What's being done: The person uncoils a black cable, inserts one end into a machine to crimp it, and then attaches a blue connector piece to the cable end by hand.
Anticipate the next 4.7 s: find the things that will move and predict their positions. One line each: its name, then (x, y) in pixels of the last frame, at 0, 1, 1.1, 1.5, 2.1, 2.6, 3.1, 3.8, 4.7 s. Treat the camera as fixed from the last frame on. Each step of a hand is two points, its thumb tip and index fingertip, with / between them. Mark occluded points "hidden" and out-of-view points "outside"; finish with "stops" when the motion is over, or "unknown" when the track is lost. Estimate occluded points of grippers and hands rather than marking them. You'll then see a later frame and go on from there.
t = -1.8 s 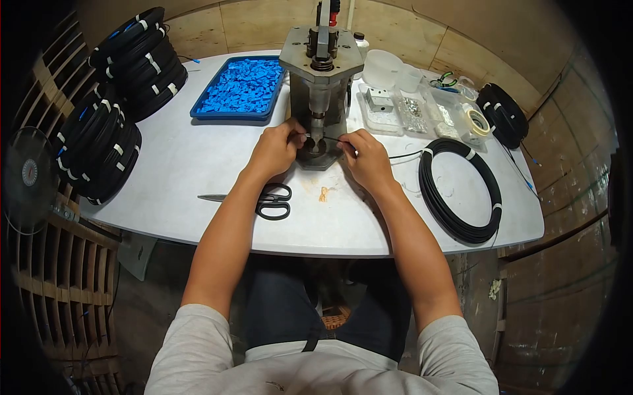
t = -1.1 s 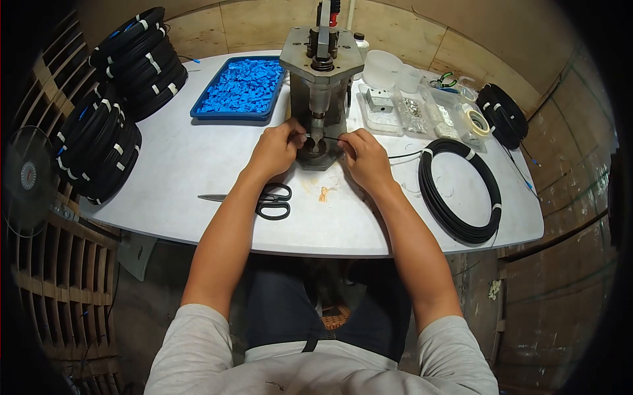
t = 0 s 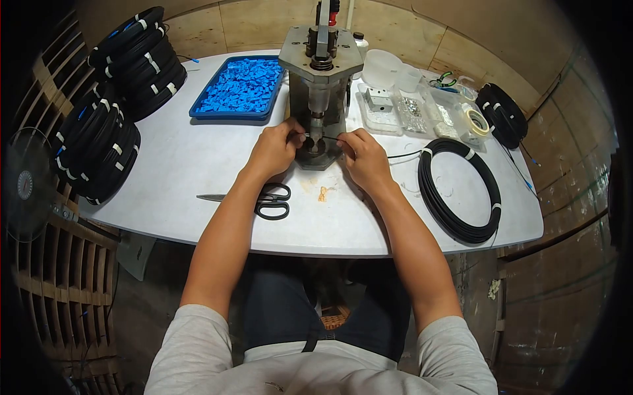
black cable with metal tip: (329, 137) (330, 138) (331, 138) (330, 138) (329, 137) (330, 137) (330, 138) (330, 137) (332, 153)

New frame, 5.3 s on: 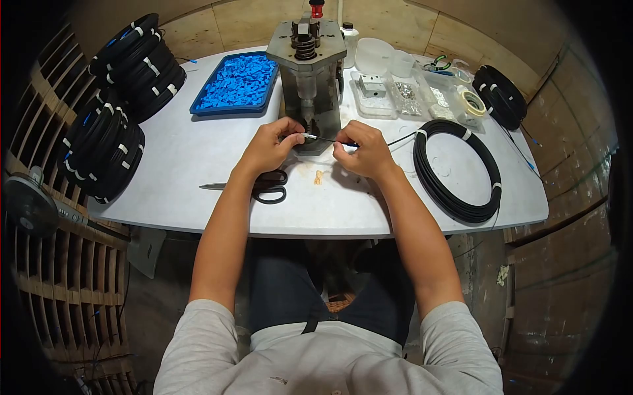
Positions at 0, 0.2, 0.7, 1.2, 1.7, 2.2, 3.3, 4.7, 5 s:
black cable with metal tip: (326, 139) (327, 140) (326, 140) (369, 113) (428, 87) (428, 92) (419, 103) stops
left hand: (300, 138)/(300, 134) (300, 138)/(300, 135) (300, 136)/(301, 134) (321, 127)/(319, 123) (410, 105)/(406, 99) (427, 88)/(423, 95) (418, 96)/(414, 105) stops
right hand: (338, 145)/(343, 143) (338, 146)/(342, 143) (336, 146)/(341, 142) (367, 119)/(371, 121) (424, 92)/(420, 96) (423, 95)/(423, 104) (416, 103)/(416, 112) (414, 104)/(413, 112) (411, 106)/(414, 114)

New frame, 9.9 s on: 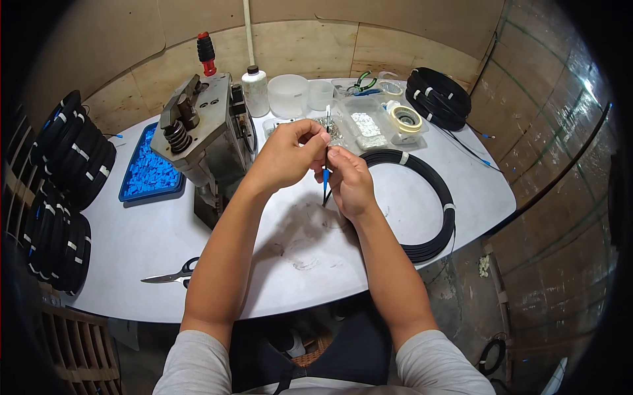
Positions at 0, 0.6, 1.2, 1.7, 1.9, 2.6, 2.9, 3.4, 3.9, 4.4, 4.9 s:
right hand: (330, 151)/(318, 156) (325, 152)/(323, 159) (323, 155)/(323, 162) (324, 153)/(323, 162) (325, 152)/(322, 162) (326, 151)/(319, 161) (328, 150)/(317, 158) (323, 155)/(323, 163) (323, 155)/(325, 164) (329, 154)/(329, 161) (333, 153)/(333, 163)

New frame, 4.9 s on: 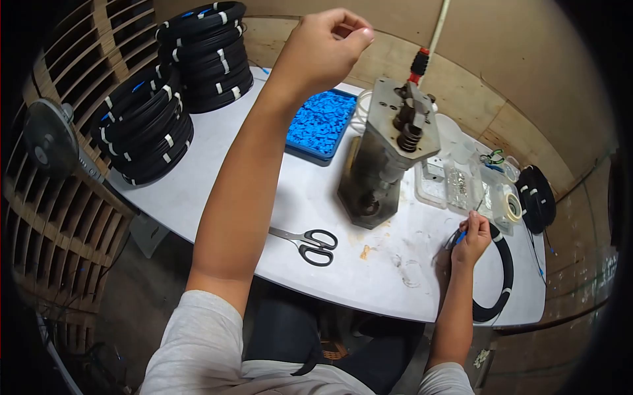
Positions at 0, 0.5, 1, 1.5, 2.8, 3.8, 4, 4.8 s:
small blue connector piece: hidden hidden hidden hidden (495, 117) (485, 186) (484, 187) (480, 187)
left hand: (368, 37)/(365, 39) (296, 111)/(296, 109) (287, 116)/(286, 113) (288, 112)/(284, 108) (497, 132)/(500, 108) (484, 197)/(489, 181) (481, 198)/(487, 182) (477, 195)/(485, 181)

